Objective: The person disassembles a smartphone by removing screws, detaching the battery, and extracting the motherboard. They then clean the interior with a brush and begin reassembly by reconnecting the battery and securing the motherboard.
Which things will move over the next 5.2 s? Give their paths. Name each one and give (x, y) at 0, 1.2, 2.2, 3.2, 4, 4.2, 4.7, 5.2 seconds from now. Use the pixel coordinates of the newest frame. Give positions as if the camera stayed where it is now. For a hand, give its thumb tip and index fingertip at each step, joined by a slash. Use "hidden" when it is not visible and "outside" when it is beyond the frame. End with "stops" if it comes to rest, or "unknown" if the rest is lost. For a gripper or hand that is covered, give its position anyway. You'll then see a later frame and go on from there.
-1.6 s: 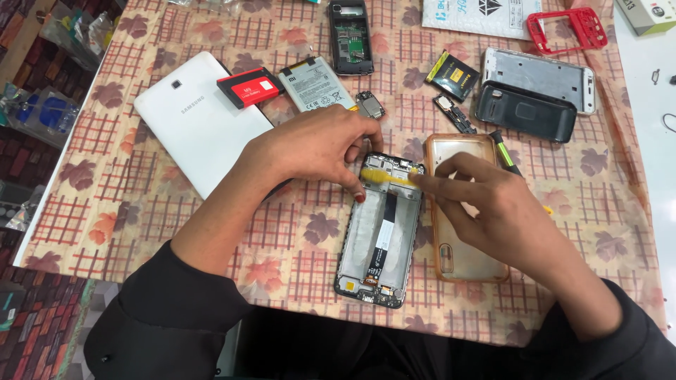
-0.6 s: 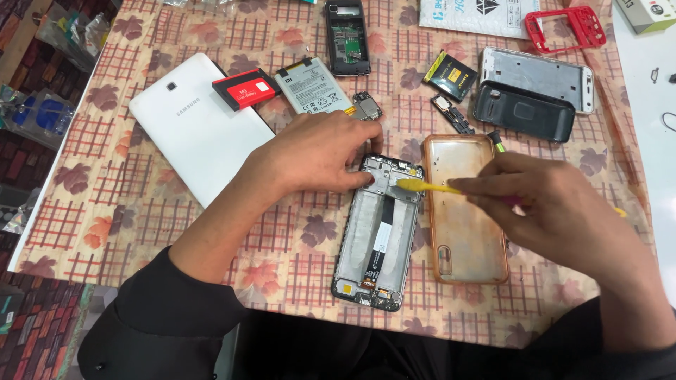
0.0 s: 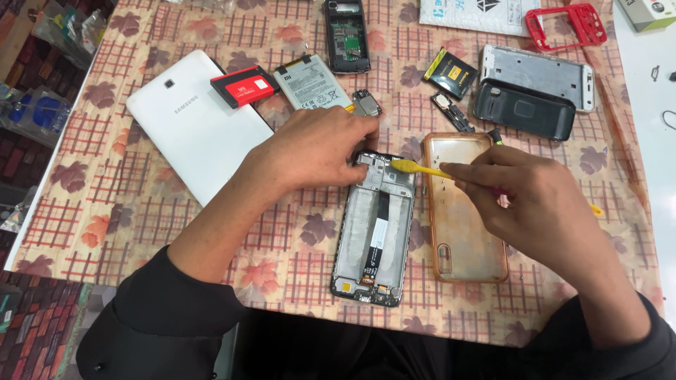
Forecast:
yellow and pink toothbrush: (496, 189) (508, 187) (448, 201) (461, 190) (463, 188) (490, 164) (512, 137) (519, 139)
left hand: (358, 171)/(362, 138) (357, 166)/(359, 135) (359, 166)/(360, 136) (353, 148)/(363, 144) (349, 156)/(363, 147) (353, 152)/(361, 145) (348, 122)/(339, 112) (355, 109)/(344, 101)
right hand: (468, 187)/(453, 174) (472, 180)/(460, 169) (430, 207)/(410, 184) (435, 198)/(413, 179) (439, 189)/(424, 176) (458, 150)/(449, 146) (494, 132)/(486, 114) (510, 134)/(495, 115)

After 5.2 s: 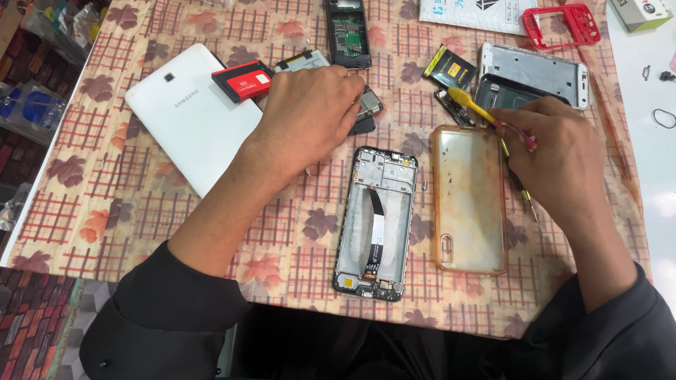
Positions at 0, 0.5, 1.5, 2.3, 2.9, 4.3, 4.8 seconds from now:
phone motherboard: (368, 102) (368, 102) (368, 102) (361, 107) (365, 122) (396, 169) (389, 169)
left hand: (356, 104)/(346, 96) (356, 110)/(344, 106) (350, 95)/(339, 89) (357, 125)/(361, 87) (371, 141)/(392, 66) (394, 161)/(435, 125) (386, 166)/(422, 139)
right hand: (507, 131)/(493, 112) (512, 127)/(504, 107) (531, 121)/(512, 99) (460, 161)/(438, 151) (447, 172)/(431, 159) (435, 182)/(419, 143) (431, 186)/(414, 163)

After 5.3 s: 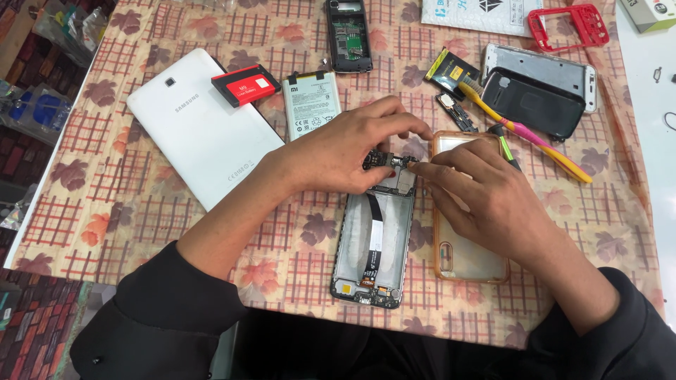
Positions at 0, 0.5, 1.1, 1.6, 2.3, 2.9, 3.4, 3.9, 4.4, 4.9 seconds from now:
phone motherboard: (391, 174) (390, 175) (383, 176) (368, 178) stops
white Mi battery: (313, 104) (313, 104) (313, 104) (313, 104) (320, 109) (356, 122) (376, 185) (374, 231) (365, 238) (365, 238)
left hand: (386, 176)/(425, 135) (385, 164)/(417, 132) (375, 137)/(396, 125) (373, 145)/(382, 124) (316, 158)/(316, 61) (373, 148)/(399, 77) (400, 174)/(423, 150) (397, 205)/(411, 180) (388, 154)/(400, 141) (376, 171)/(384, 159)
right hand: (432, 194)/(414, 168) (433, 193)/(417, 169) (432, 200)/(409, 178) (407, 259)/(382, 235) (408, 311)/(383, 313) (406, 350)/(380, 353) (407, 356)/(382, 352) (406, 352)/(386, 349) (405, 340)/(372, 334) (427, 203)/(414, 187)

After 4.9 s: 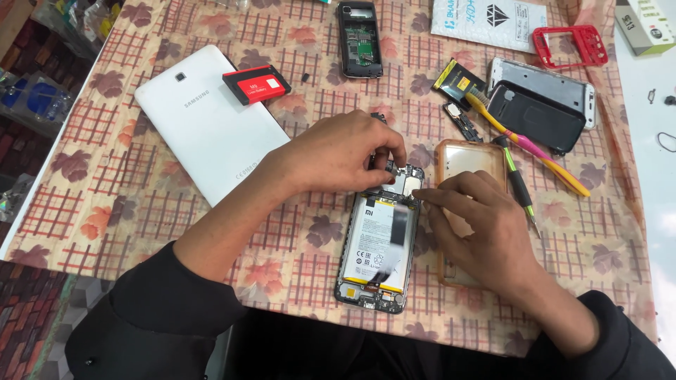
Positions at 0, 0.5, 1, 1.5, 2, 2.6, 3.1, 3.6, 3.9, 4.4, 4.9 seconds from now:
opened smartphone chassis: (380, 237) (380, 237) (380, 237) (379, 241) (383, 247) (388, 268) stops
left hand: (385, 178)/(393, 166) (378, 178)/(388, 170) (379, 181)/(389, 168) (382, 193)/(396, 166) (376, 199)/(391, 168) (378, 214)/(393, 184) stops
right hand: (434, 212)/(422, 195) (429, 218)/(404, 196) (430, 222)/(404, 199) (437, 234)/(406, 200) (439, 228)/(409, 206) (434, 251)/(401, 244) (430, 231)/(397, 230) (429, 237)/(393, 224) (428, 241)/(389, 224) (432, 240)/(398, 223) (434, 234)/(409, 220)

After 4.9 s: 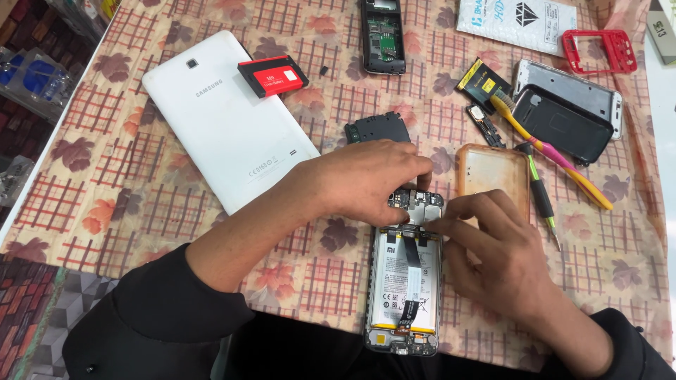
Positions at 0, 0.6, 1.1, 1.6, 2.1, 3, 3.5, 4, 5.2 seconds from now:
left hand: (399, 220)/(417, 185) (398, 263)/(422, 181) (393, 214)/(419, 189) (399, 220)/(418, 182) (396, 224)/(419, 184) (398, 218)/(416, 187) (397, 275)/(422, 254) (397, 279)/(409, 258) (418, 295)/(410, 253)
right hand: (456, 241)/(433, 226) (444, 249)/(421, 235) (447, 249)/(416, 230) (446, 246)/(416, 228) (453, 251)/(416, 227) (458, 245)/(434, 229) (455, 236)/(444, 223) (458, 243)/(435, 221) (454, 243)/(414, 225)

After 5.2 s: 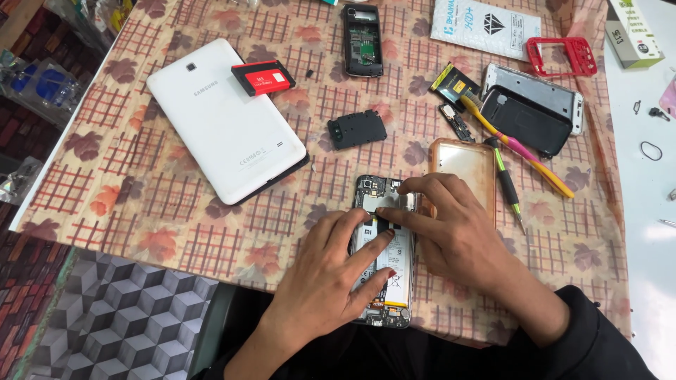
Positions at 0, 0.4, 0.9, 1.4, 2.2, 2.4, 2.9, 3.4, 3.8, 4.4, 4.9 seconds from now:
opened smartphone chassis: (382, 251) (382, 251) (382, 251) (382, 251) (382, 253) (384, 242) (385, 237) stops
black motherboard cover plate: (357, 130) (357, 130) (357, 130) (357, 130) (357, 130) (357, 130) (357, 130) (357, 130) (361, 131) (392, 183) (390, 184)
left hand: (389, 275)/(383, 237) (386, 274)/(378, 235) (387, 272)/(363, 221) (391, 274)/(363, 217) (379, 341)/(403, 243) (384, 325)/(400, 225) (379, 307)/(401, 202) (357, 154)/(354, 91) (361, 154)/(358, 116) (385, 207)/(393, 164) (395, 197)/(389, 169)
right hand: (422, 226)/(384, 209) (420, 229)/(387, 213) (424, 238)/(390, 214) (420, 245)/(385, 216) (441, 211)/(406, 190) (446, 206)/(412, 183) (441, 200)/(417, 175) (395, 310)/(366, 250) (398, 301)/(369, 235) (451, 176)/(459, 135) (449, 180)/(442, 155)

